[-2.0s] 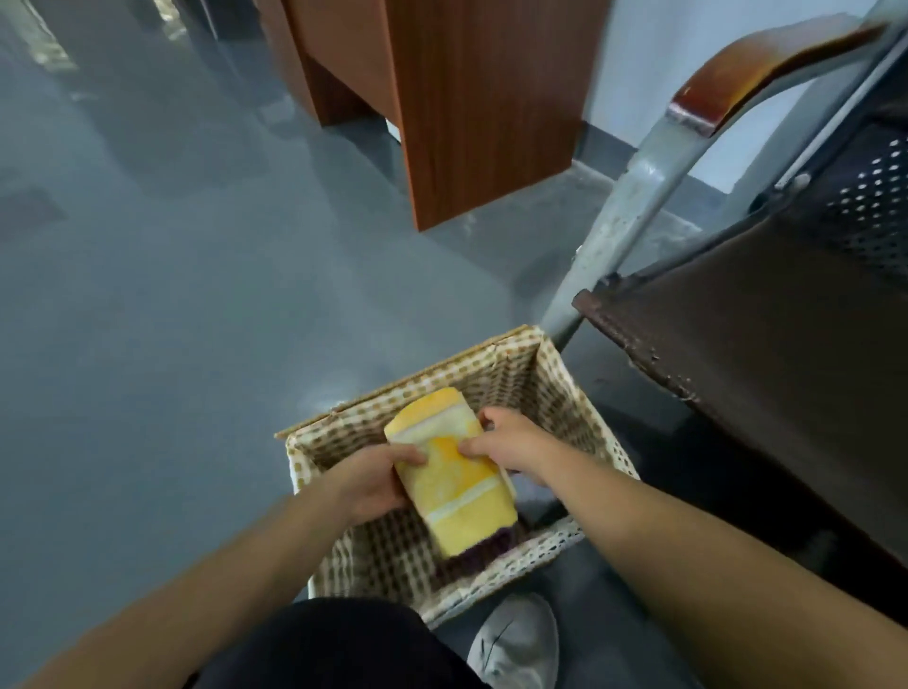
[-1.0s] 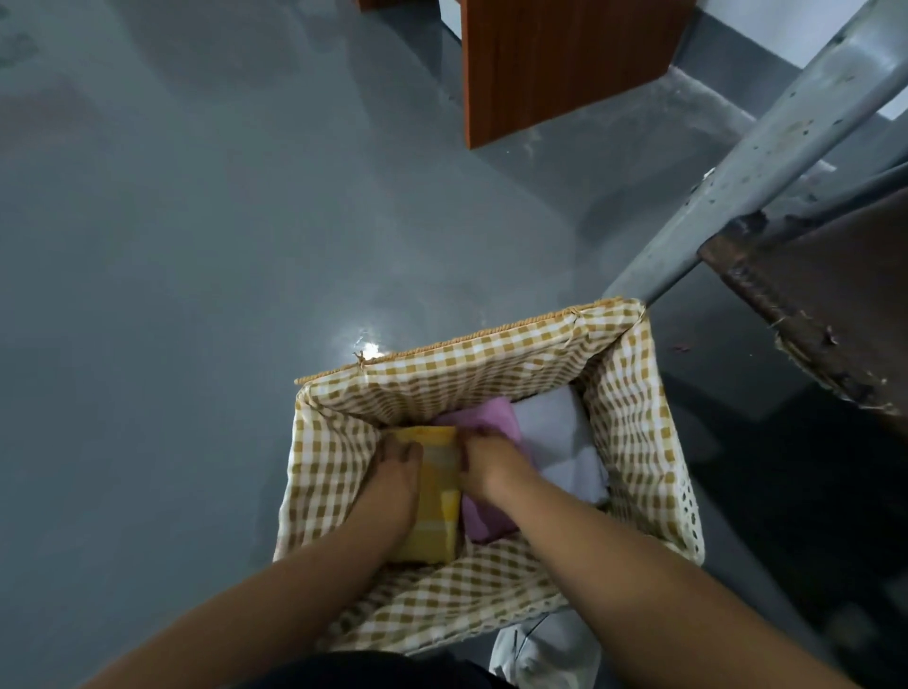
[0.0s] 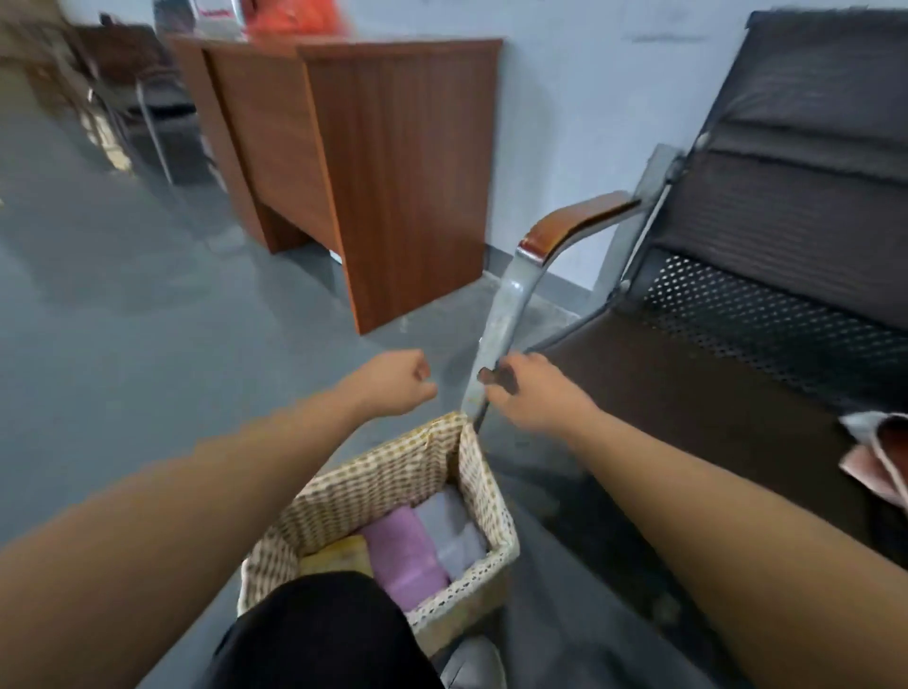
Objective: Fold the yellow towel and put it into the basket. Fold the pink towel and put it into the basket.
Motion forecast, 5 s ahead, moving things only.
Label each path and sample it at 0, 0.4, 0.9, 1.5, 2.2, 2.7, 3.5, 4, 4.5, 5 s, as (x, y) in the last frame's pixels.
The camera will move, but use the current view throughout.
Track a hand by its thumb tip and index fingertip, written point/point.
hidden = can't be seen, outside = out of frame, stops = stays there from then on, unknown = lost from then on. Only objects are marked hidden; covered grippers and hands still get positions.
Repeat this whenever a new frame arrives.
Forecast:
light pink towel: hidden outside outside outside outside outside outside (842, 521) (853, 479) (870, 492)
left hand: (433, 386)/(423, 378) (796, 327)/(777, 277) outside outside outside outside outside (731, 349)/(736, 358) (832, 355)/(848, 360) (837, 404)/(817, 403)
right hand: (484, 386)/(499, 375) outside outside outside outside outside outside (879, 466)/(877, 457) (827, 422)/(828, 365) (873, 412)/outside

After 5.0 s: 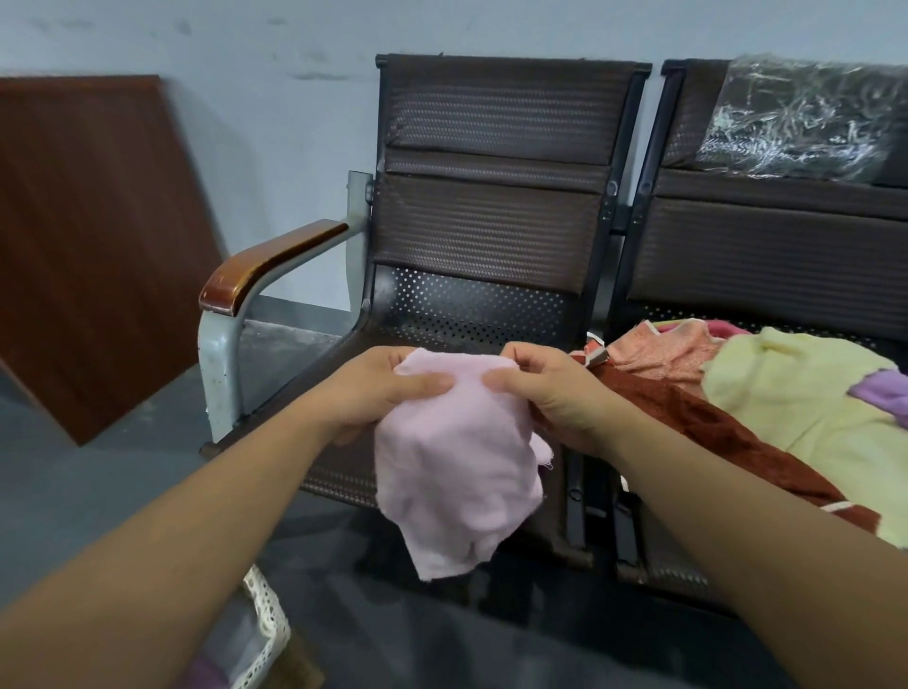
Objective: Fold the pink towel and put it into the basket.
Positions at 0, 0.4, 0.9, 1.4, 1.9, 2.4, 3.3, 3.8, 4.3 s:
light pink towel: (457, 462) (445, 462) (455, 473) (462, 486) (450, 456) (440, 455) (476, 348) (457, 358) (451, 310)
left hand: (454, 384)/(445, 387) (405, 337)/(419, 360) (468, 391)/(460, 397) (484, 415)/(479, 426) (410, 340)/(436, 349) (382, 327)/(396, 351) (318, 213)/(290, 211) (301, 242)/(313, 228) (327, 188)/(329, 188)
right hand: (481, 380)/(511, 382) (508, 441)/(512, 436) (474, 432)/(489, 425) (489, 394)/(476, 386) (495, 424)/(509, 492) (514, 363)/(505, 366) (632, 195)/(638, 209) (618, 243)/(611, 236) (569, 203)/(574, 199)

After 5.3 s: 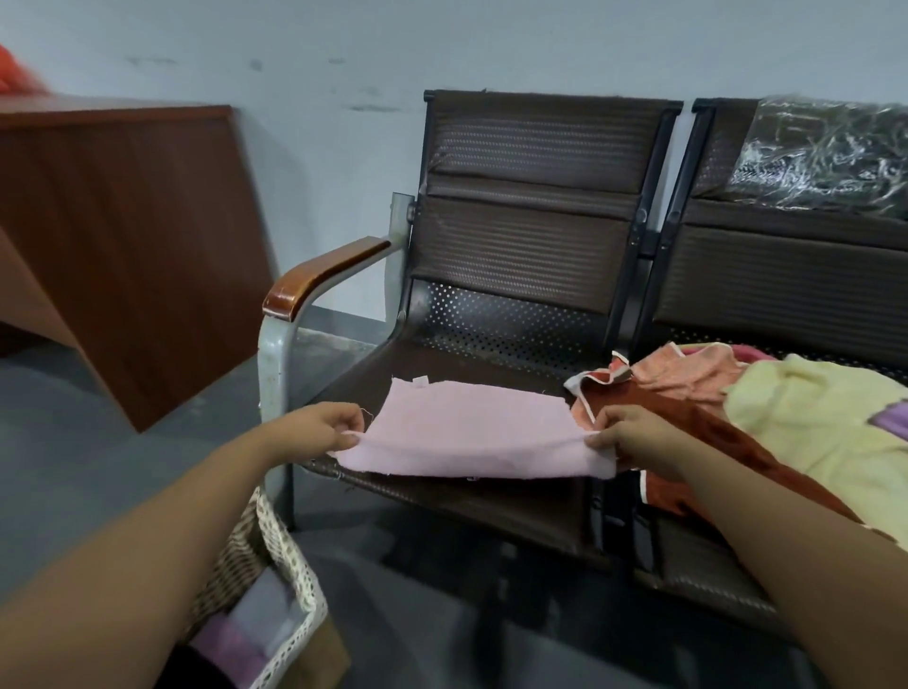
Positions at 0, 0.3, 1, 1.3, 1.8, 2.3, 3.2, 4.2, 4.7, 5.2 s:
light pink towel: (471, 430) (472, 459) (464, 429) (461, 429) (459, 428) (474, 433) (465, 428) (496, 434) (401, 359) (179, 490)
left hand: (356, 440)/(355, 443) (361, 433)/(358, 435) (396, 399)/(370, 405) (402, 417)/(381, 415) (424, 376)/(415, 368) (444, 412)/(437, 407) (444, 392)/(445, 396) (488, 402)/(485, 409) (390, 339)/(399, 330) (163, 469)/(178, 448)
right hand: (591, 450)/(602, 441) (586, 443)/(592, 440) (485, 425)/(493, 410) (468, 435)/(471, 416) (475, 413)/(470, 417) (476, 412)/(483, 403) (459, 403)/(450, 418) (516, 408)/(512, 425) (430, 335)/(429, 347) (225, 453)/(237, 458)

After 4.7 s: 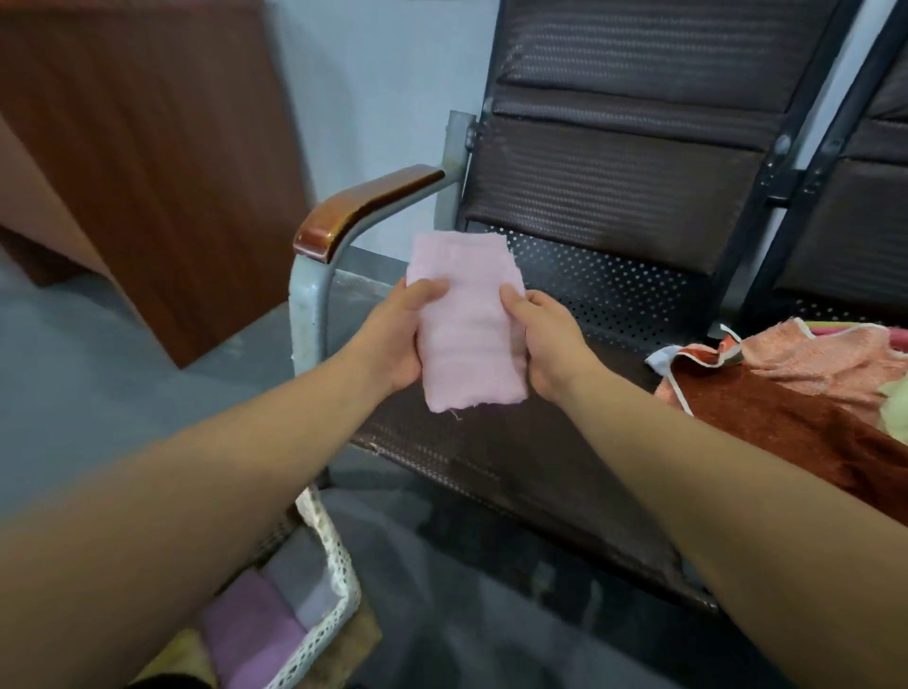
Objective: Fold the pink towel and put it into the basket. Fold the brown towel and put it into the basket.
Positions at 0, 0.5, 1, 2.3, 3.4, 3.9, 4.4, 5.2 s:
light pink towel: (468, 322) (236, 450) (279, 580) (279, 600) stops
brown towel with white trim: (787, 426) hidden hidden hidden (896, 495) outside outside (654, 489)
left hand: (451, 294)/(462, 282) (179, 431)/(198, 405) (231, 570)/(243, 551) (160, 477)/(160, 475) (782, 429)/(744, 425) (780, 360)/(799, 402) (744, 303)/(722, 276) (595, 328)/(619, 336)
right hand: (502, 291)/(498, 306) (248, 418)/(262, 424) (274, 538)/(285, 530) (226, 467)/(252, 442) (844, 453)/(866, 438) (880, 339)/(876, 340) (795, 246)/(781, 241) (609, 336)/(577, 365)

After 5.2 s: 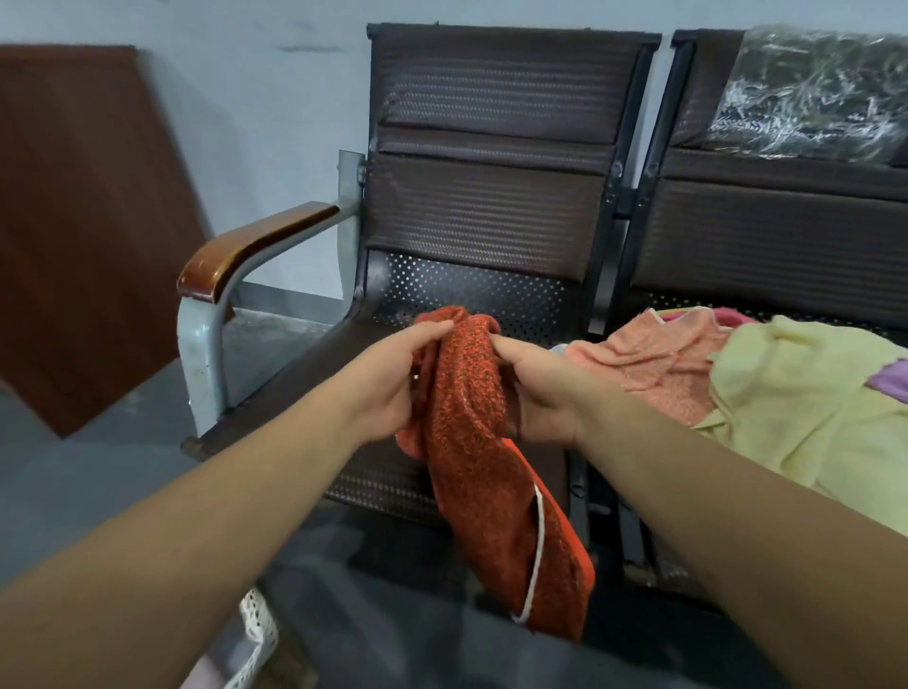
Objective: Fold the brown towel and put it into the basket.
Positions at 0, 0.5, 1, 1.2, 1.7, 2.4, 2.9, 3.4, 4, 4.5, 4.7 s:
brown towel with white trim: (480, 455) (478, 444) (478, 420) (474, 425) (458, 378) (435, 367) (424, 341) (448, 324) (451, 212) (444, 395) (445, 414)
left hand: (456, 333)/(480, 338) (429, 322)/(442, 326) (406, 324)/(414, 307) (366, 316)/(386, 308) (310, 246)/(328, 253) (288, 218)/(321, 216) (249, 169)/(268, 183) (317, 203)/(323, 190) (329, 120)/(328, 141) (332, 383)/(328, 392) (318, 403)/(319, 406)
right hand: (471, 339)/(447, 368) (471, 347)/(451, 359) (536, 297)/(504, 317) (508, 358)/(498, 335) (576, 267)/(564, 259) (564, 273)/(546, 270) (604, 218)/(605, 197) (609, 215)/(603, 211) (589, 148)/(584, 133) (580, 381)/(576, 380) (576, 395)/(577, 399)

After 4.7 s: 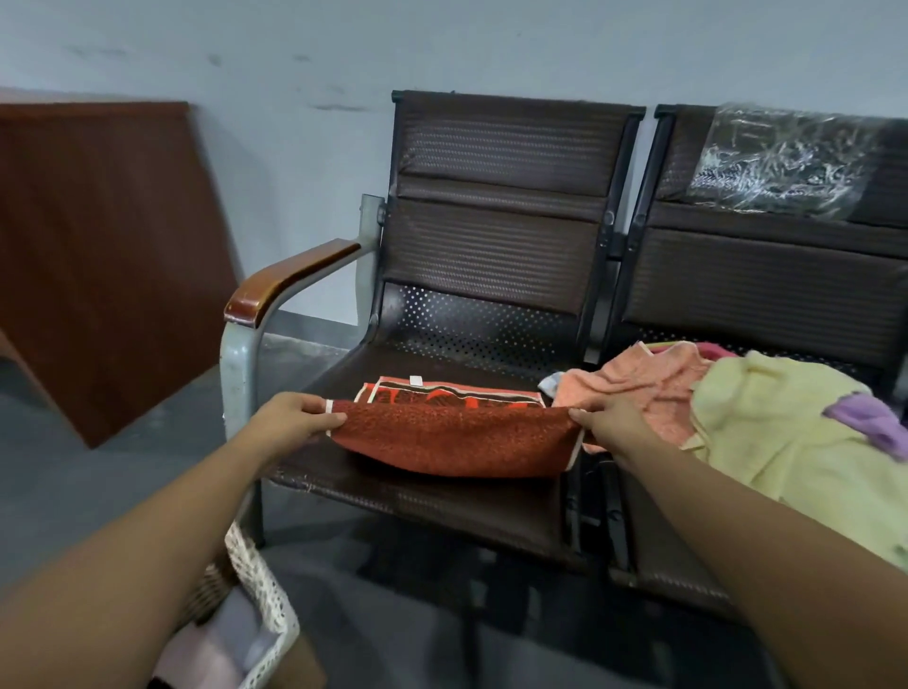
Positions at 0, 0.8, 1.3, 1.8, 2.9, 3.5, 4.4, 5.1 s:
brown towel with white trim: (454, 430) (460, 456) (451, 446) (445, 443) (457, 456) (473, 454) (439, 445) (445, 439)
left hand: (346, 417)/(346, 419) (355, 413)/(356, 423) (381, 399)/(346, 393) (378, 429)/(369, 431) (403, 421)/(398, 420) (442, 464)/(434, 426) (421, 392)/(428, 411) (448, 414)/(444, 417)
right hand: (570, 418)/(570, 421) (569, 413)/(571, 422) (506, 395)/(518, 385) (419, 456)/(428, 427) (417, 422)/(427, 441) (466, 448)/(460, 425) (453, 390)/(429, 424) (461, 405)/(446, 420)

